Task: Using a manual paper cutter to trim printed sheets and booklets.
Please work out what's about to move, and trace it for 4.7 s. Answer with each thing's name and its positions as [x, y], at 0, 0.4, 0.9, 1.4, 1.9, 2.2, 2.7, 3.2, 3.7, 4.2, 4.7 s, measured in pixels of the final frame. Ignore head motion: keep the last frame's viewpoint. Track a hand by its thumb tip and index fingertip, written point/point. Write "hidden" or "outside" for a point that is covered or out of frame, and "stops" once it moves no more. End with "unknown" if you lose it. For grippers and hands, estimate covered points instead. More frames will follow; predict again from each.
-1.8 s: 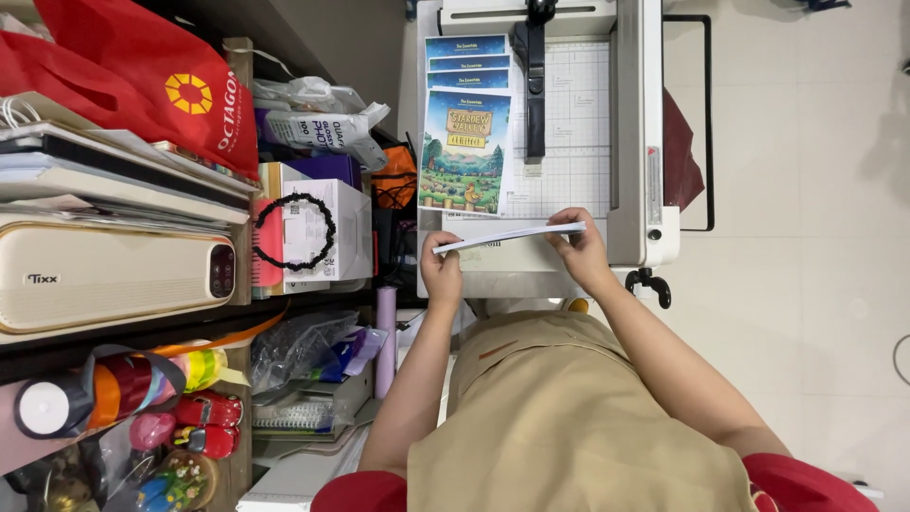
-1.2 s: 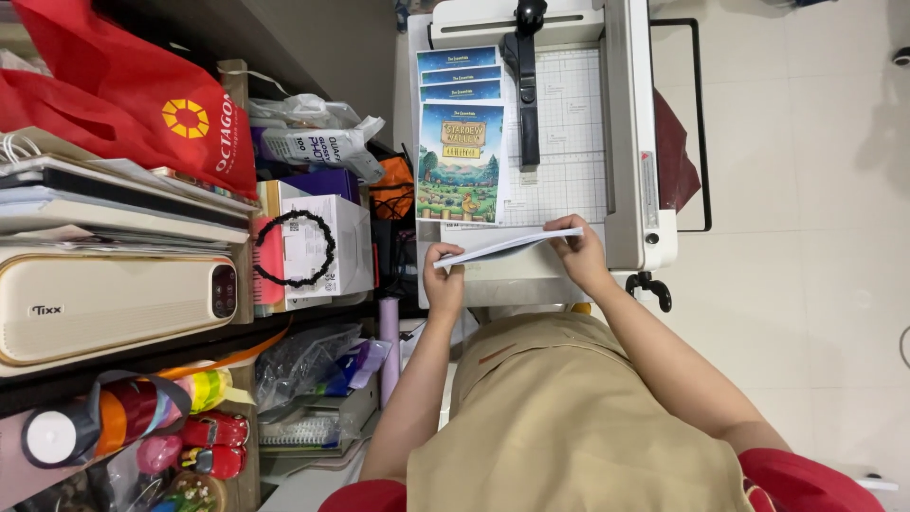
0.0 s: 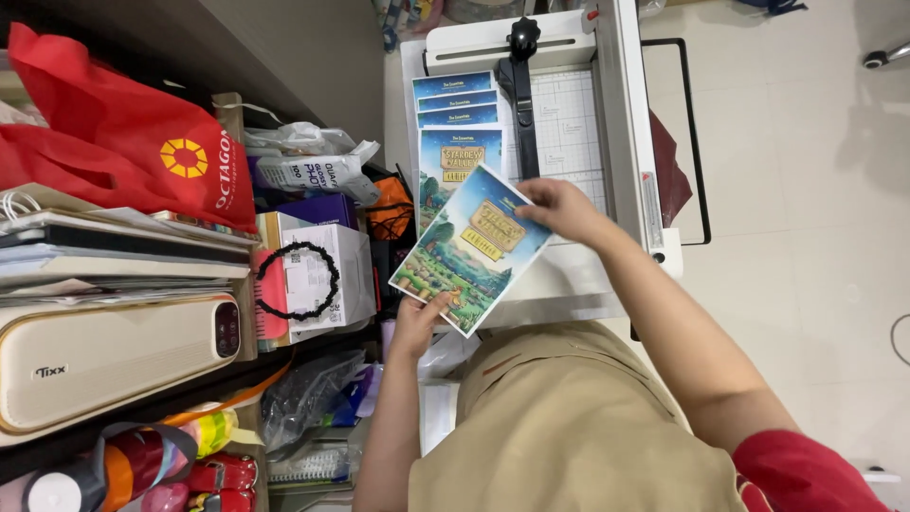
Stardew Valley booklet: [473, 249] [463, 220] [450, 219] [453, 208] stops
left hand: [450, 292]/[449, 285] [465, 263]/[462, 262] [464, 257]/[455, 271] [492, 223]/[480, 235] [539, 132]/[516, 99] [539, 124]/[514, 93] stops
right hand: [516, 218]/[511, 197] [553, 197]/[547, 174] [587, 175]/[577, 161] [576, 105]/[569, 91] [505, 59]/[531, 44] [520, 57]/[516, 42] [505, 62]/[530, 39] [543, 52]/[525, 20] [533, 70]/[530, 37] stops

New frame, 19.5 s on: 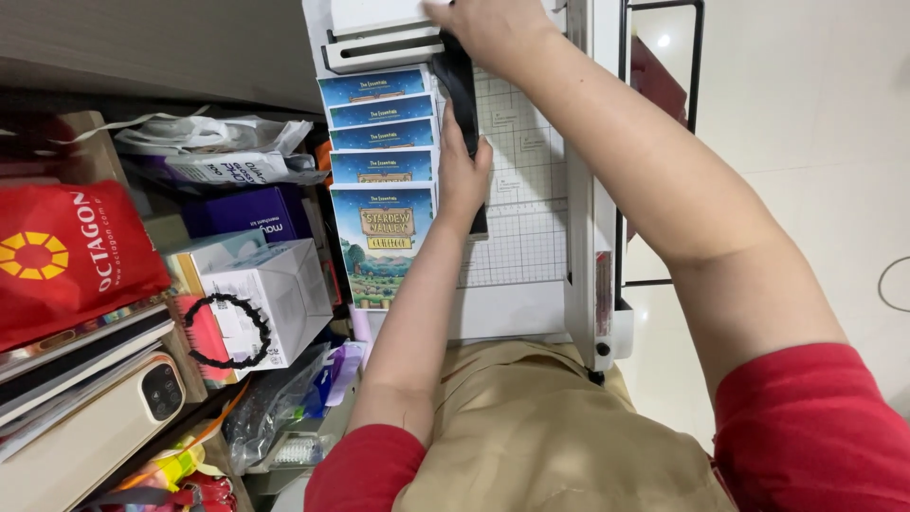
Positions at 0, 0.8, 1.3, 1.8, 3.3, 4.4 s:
left hand: [481, 138]/[448, 100] [480, 135]/[449, 97] [483, 136]/[451, 96] [483, 130]/[449, 92] [365, 171]/[340, 156] [367, 308]/[346, 296]
right hand: [489, 15]/outside [465, 37]/[446, 9] [445, 53]/[464, 3] [444, 49]/[465, 2] [374, 135]/[375, 81] [402, 222]/[389, 185]

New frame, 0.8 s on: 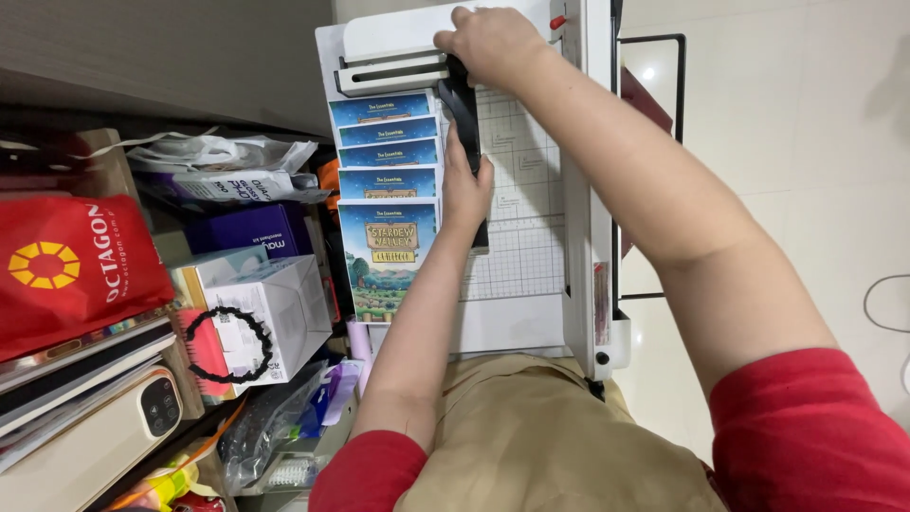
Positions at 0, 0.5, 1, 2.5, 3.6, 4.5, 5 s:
Stardew Valley booklet: [388, 262] [388, 262] [388, 262] [391, 272] [387, 274] [422, 385] [428, 386]
Stardew Valley booklet: [388, 185] [388, 185] [388, 185] [388, 185] [388, 185] [402, 233] [405, 235]
left hand: [481, 157]/[452, 122] [484, 157]/[454, 121] [484, 152]/[452, 117] [373, 188]/[348, 175] [371, 322]/[350, 311] [383, 290]/[335, 259] [371, 278]/[340, 253]
right hand: [468, 68]/[450, 42] [449, 82]/[468, 38] [449, 78]/[469, 37] [380, 156]/[383, 107] [407, 238]/[395, 203] [470, 385]/[463, 385] [476, 389]/[468, 390]

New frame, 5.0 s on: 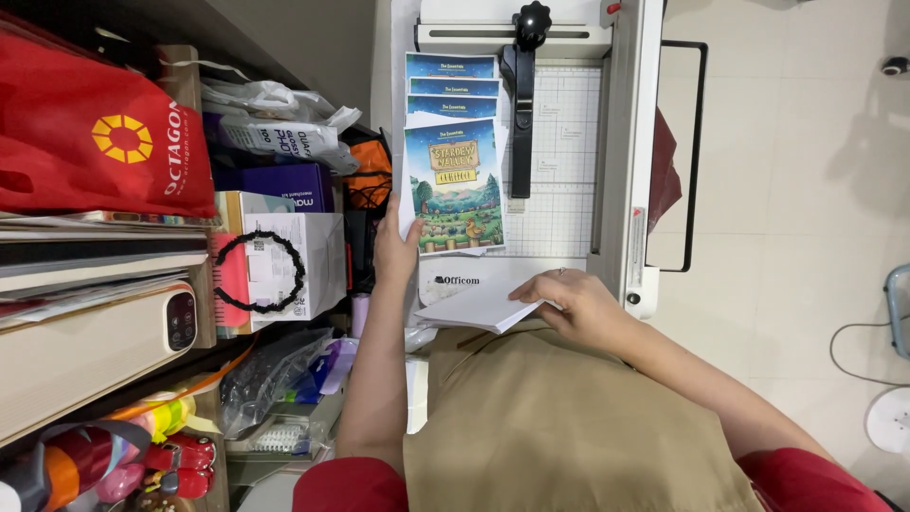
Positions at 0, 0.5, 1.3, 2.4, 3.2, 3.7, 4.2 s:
Stardew Valley booklet: [481, 307] [480, 307] [485, 308] [480, 297] [496, 272] stops
left hand: [420, 219]/[392, 193] [437, 228]/[417, 214] [441, 154]/[416, 149] [418, 140]/[386, 131] [459, 287]/[457, 275] [443, 285]/[437, 273] [441, 288]/[425, 252]
right hand: [532, 306]/[527, 303] [534, 306]/[527, 303] [537, 308]/[530, 304] [537, 299]/[531, 298] [548, 274]/[551, 259] [552, 270]/[543, 261] [544, 269]/[548, 242]

